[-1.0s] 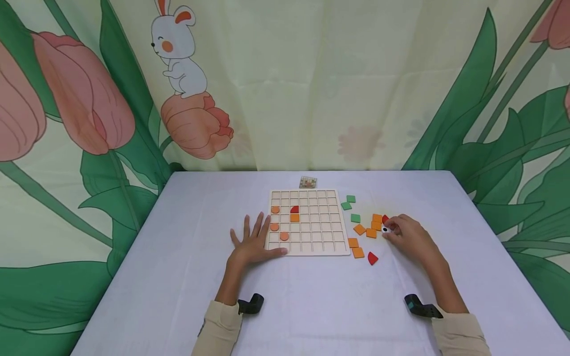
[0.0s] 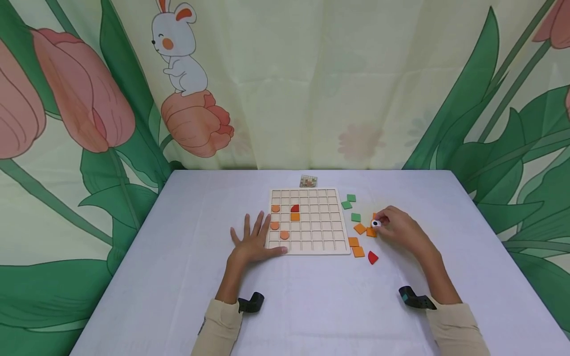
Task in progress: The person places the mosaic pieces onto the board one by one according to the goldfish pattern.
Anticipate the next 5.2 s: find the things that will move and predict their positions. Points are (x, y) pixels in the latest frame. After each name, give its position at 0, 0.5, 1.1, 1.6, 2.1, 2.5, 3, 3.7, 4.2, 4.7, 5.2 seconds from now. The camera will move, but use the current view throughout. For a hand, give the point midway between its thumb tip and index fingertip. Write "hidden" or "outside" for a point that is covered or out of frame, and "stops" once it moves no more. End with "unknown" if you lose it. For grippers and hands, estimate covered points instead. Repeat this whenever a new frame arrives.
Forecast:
white eye tile with black dot: (376, 223) (346, 221) (313, 225) (296, 225) stops
right hand: (379, 226) (349, 223) (314, 227) (298, 228) (297, 228) (297, 228) (297, 228) (305, 220) (333, 215) (373, 215) (388, 220)

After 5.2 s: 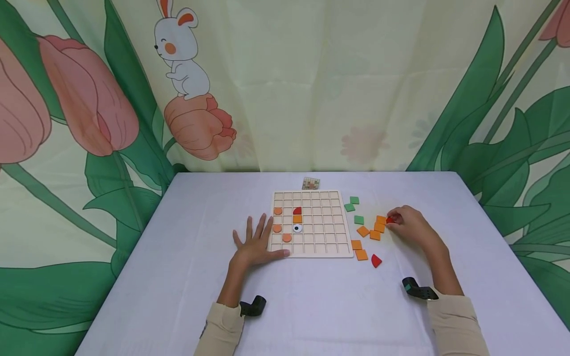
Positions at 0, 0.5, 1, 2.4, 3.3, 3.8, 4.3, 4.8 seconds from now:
red quarter-circle tile: (390, 221) (392, 219) (395, 220) (361, 222) (313, 234) (299, 236) stops
right hand: (391, 222) (397, 222) (400, 224) (365, 226) (318, 237) (303, 239) stops

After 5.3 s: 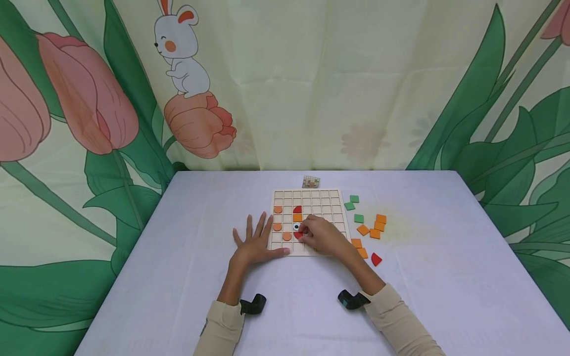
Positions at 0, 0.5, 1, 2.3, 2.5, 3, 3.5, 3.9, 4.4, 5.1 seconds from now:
orange square tile: (363, 229) (363, 229) (363, 229) (364, 230) (363, 229) (362, 229) (358, 226) (347, 223) (327, 219) (308, 217)
right hand: (303, 238) (303, 238) (318, 231) (368, 232) (368, 232) (365, 233) (362, 229) (350, 226) (330, 221) (310, 219)

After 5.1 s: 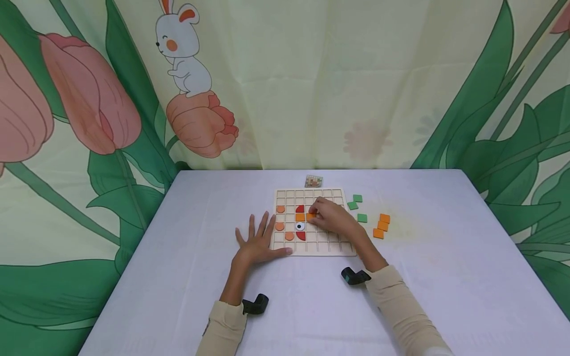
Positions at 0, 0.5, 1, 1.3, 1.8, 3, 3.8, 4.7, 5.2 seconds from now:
orange square tile: hidden hidden hidden hidden hidden (360, 243) (360, 238) (351, 230) (333, 226)
right hand: (312, 219) (311, 219) (311, 219) (312, 219) (319, 217) (363, 243) (363, 241) (353, 233) (334, 229)

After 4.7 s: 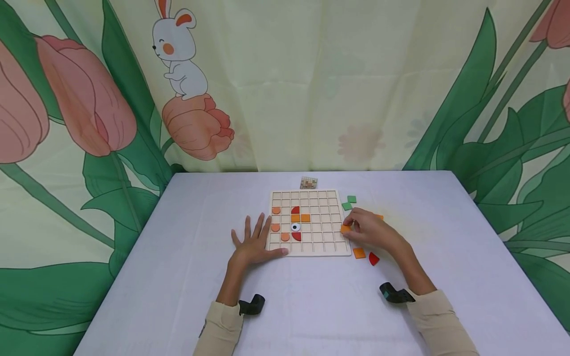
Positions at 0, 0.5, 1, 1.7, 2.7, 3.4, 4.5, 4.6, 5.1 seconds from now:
orange square tile: (346, 229) (328, 226) (313, 227) (306, 225) stops
right hand: (348, 233) (329, 229) (314, 229) (308, 229) (308, 229) (325, 229) (357, 251) stops

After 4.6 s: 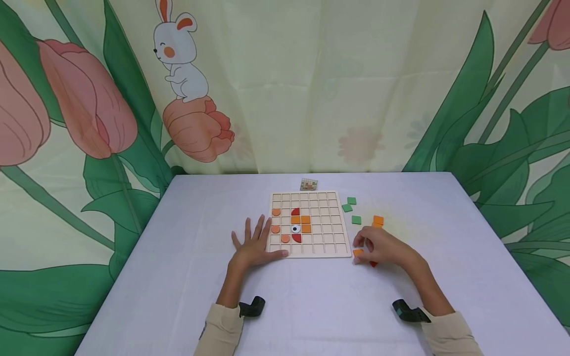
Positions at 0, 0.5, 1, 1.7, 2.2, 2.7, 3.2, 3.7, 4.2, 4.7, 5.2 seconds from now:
orange square tile: (359, 252) (359, 249) (358, 249) (358, 246) (353, 241) (344, 236) (320, 234) (307, 236) stops
right hand: (358, 254) (359, 253) (359, 252) (359, 249) (354, 244) (345, 240) (320, 238) (306, 239) stops

